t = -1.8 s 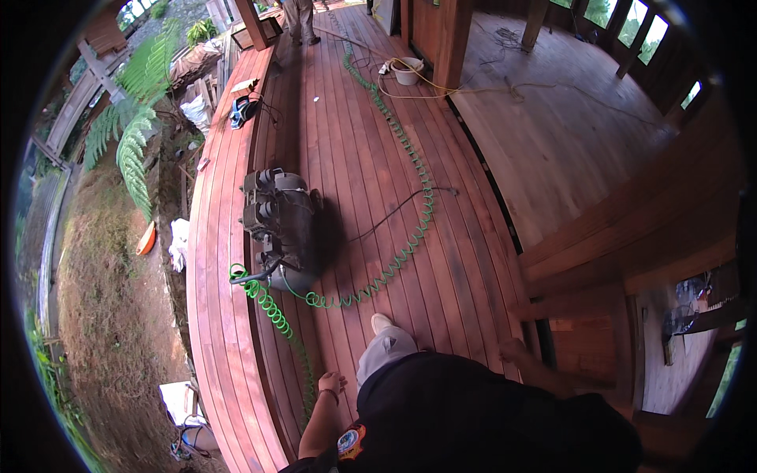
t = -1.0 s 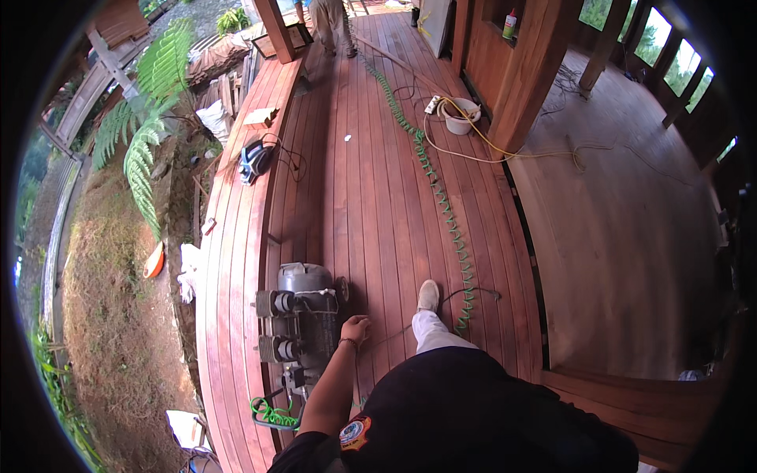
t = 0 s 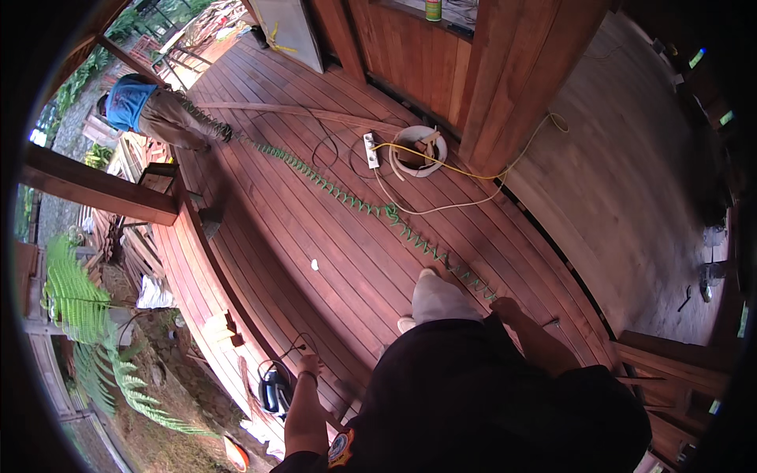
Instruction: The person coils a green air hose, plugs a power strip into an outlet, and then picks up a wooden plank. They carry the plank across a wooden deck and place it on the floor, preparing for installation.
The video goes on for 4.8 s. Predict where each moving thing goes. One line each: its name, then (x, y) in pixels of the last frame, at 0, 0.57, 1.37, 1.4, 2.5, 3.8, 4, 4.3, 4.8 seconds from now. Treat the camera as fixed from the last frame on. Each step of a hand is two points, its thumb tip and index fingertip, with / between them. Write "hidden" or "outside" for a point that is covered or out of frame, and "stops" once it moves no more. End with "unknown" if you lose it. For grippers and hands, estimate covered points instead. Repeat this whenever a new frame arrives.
white power strip: (371, 150) (371, 150) (371, 150) (371, 150) (404, 220) (499, 285) (494, 300) (497, 277) (530, 293)
yellow power cable: (444, 166) (444, 166) (428, 185) (427, 186) (474, 208) (558, 244) (564, 257) (577, 295) (572, 303)
left hand: (315, 355)/(318, 354) (369, 236)/(371, 237) (354, 220)/(354, 222) (353, 221)/(353, 224) (411, 194)/(411, 192) (564, 271)/(554, 272) (568, 276)/(560, 274) (570, 286)/(569, 284) (556, 295)/(558, 293)
right hand: (488, 307)/(490, 310) (415, 184)/(419, 186) (404, 173)/(407, 170) (402, 175)/(404, 173) (444, 205)/(448, 204) (526, 314)/(514, 308) (548, 296)/(542, 291) (561, 291)/(551, 281) (567, 297)/(561, 288)

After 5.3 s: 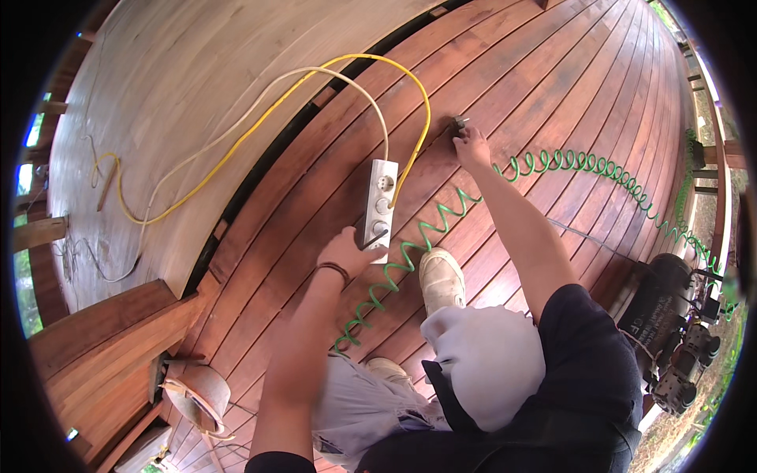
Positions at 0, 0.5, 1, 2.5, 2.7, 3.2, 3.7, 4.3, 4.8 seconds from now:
white power strip: (381, 210) (381, 210) (380, 211) (384, 212) (384, 211) (383, 210) (380, 211) (338, 222) (357, 228)
black compressor cord with plug: (459, 128) (420, 179) (394, 178) (398, 180) (395, 182) (392, 182) (387, 181) (379, 209) (367, 205)
left hand: (381, 250)/(349, 230) (362, 253)/(358, 244) (350, 245)/(348, 238) (355, 246)/(356, 243) (356, 246)/(356, 244) (352, 246)/(353, 243) (348, 242)/(347, 246) (293, 222)/(288, 218) (363, 254)/(343, 233)
right hand: (456, 135)/(468, 130) (415, 184)/(418, 180) (393, 181)/(396, 176) (405, 184)/(406, 181) (400, 186)/(402, 181) (391, 188)/(396, 178) (390, 185)/(395, 179) (421, 254)/(421, 245) (369, 211)/(373, 208)

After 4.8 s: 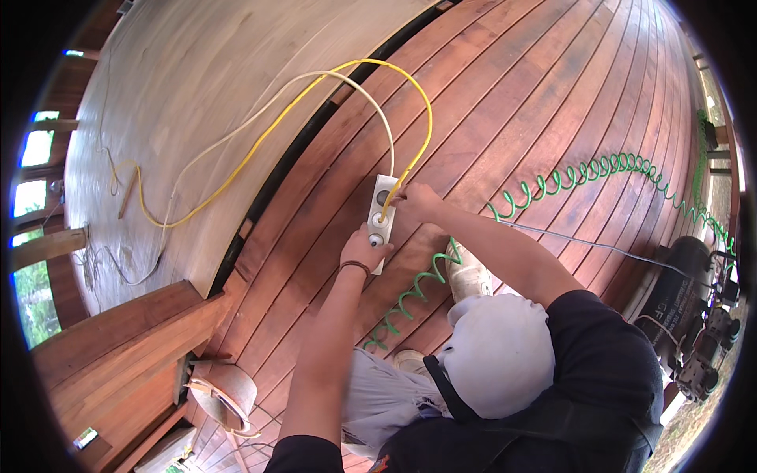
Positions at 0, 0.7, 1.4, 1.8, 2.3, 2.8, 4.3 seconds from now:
white power strip: (381, 221) (375, 222) (390, 224) (407, 219) stops
black compressor cord with plug: (390, 197) (396, 204) (400, 205) (428, 220) (401, 263) (403, 262) (417, 271)
left hand: (388, 247)/(368, 226) (384, 248)/(365, 228) (394, 249)/(376, 231) (409, 253)/(394, 234) (387, 272)/(387, 253) (394, 269)/(392, 255) (359, 432)/(360, 418)
right hand: (392, 204)/(396, 200) (404, 215)/(405, 200) (407, 214)/(410, 210) (436, 224)/(442, 226) (411, 266)/(415, 266) (410, 264)/(420, 265) outside

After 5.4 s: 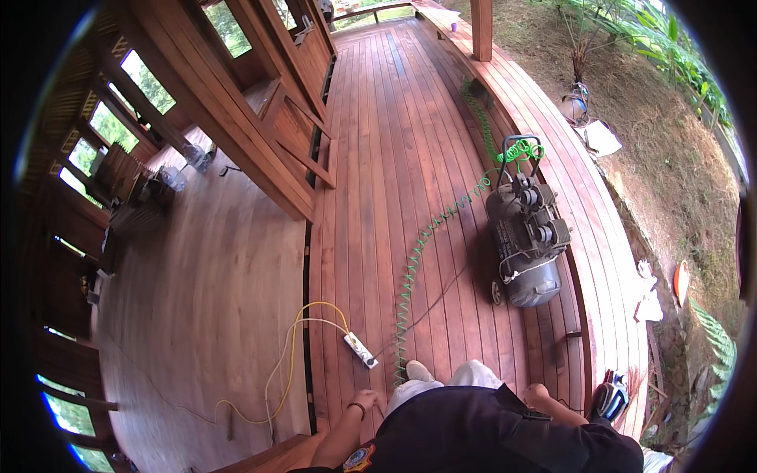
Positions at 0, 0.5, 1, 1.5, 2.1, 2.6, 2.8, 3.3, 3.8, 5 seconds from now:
green coiled air hose: (412, 270) (412, 270) (412, 270) (412, 270) (412, 270) (396, 302) (406, 254) (422, 284) (407, 300) (561, 162)
left hand: (379, 392)/(379, 393) (365, 303)/(368, 303) (392, 192)/(395, 196) (424, 177)/(423, 181) (376, 223)/(386, 225) (380, 228)/(386, 227) (389, 230)/(398, 228) (406, 280)/(385, 295) (413, 226)/(425, 241) (510, 31)/(512, 38)
right hand: (523, 394)/(523, 396) (491, 359)/(489, 367) (459, 308)/(457, 314) (333, 288)/(329, 289) (400, 313)/(400, 328) (408, 308)/(404, 310) (392, 253)/(391, 252) (364, 212)/(367, 217) (417, 322)/(424, 301) (650, 253)/(646, 244)

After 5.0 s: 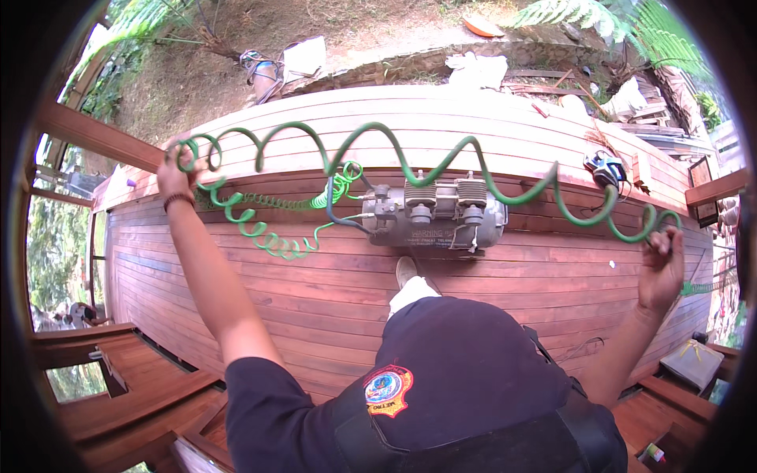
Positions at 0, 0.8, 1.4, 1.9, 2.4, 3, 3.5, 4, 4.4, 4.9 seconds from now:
green coiled air hose: (414, 166) (495, 168) (598, 208) stops
left hand: (171, 147)/(183, 149) (402, 92)/(403, 94) (448, 132)/(451, 128) (695, 189)/(706, 182) unknown
right hand: (680, 238)/(670, 229) (574, 205)/(575, 206) (471, 375)/(470, 378) (505, 367)/(503, 369) (585, 381)/(580, 382) (632, 355)/(627, 355) (661, 347)/(659, 349) (692, 320)/(691, 319) (699, 311)/(698, 310) (715, 307)/(713, 307)

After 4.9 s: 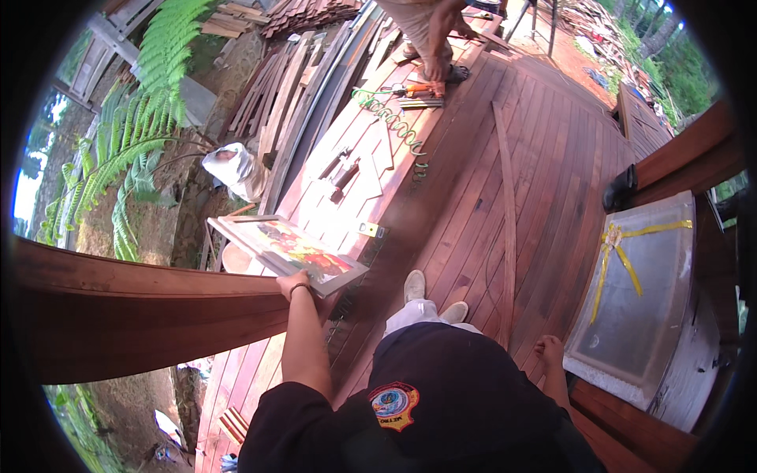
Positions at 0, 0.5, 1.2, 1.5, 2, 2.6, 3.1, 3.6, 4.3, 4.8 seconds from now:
stack of framed pictures: (290, 252) (287, 253) (474, 168) (585, 296) (598, 327) (649, 306) (672, 322) hidden (660, 346) (633, 338)
left hand: (307, 269)/(289, 276) (298, 270)/(290, 271) (407, 176)/(422, 164) (600, 241)/(608, 251) (633, 292)/(635, 304) (679, 282)/(681, 288) (702, 300)/(703, 311) (711, 279)/(711, 277) (690, 299)/(689, 295) (690, 300)/(690, 296)
right hand: (545, 337)/(541, 338) (519, 330)/(517, 331) (557, 285)/(574, 277) (600, 328)/(615, 318) (609, 361)/(611, 362) (663, 325)/(665, 327) (683, 347)/(684, 352) unknown

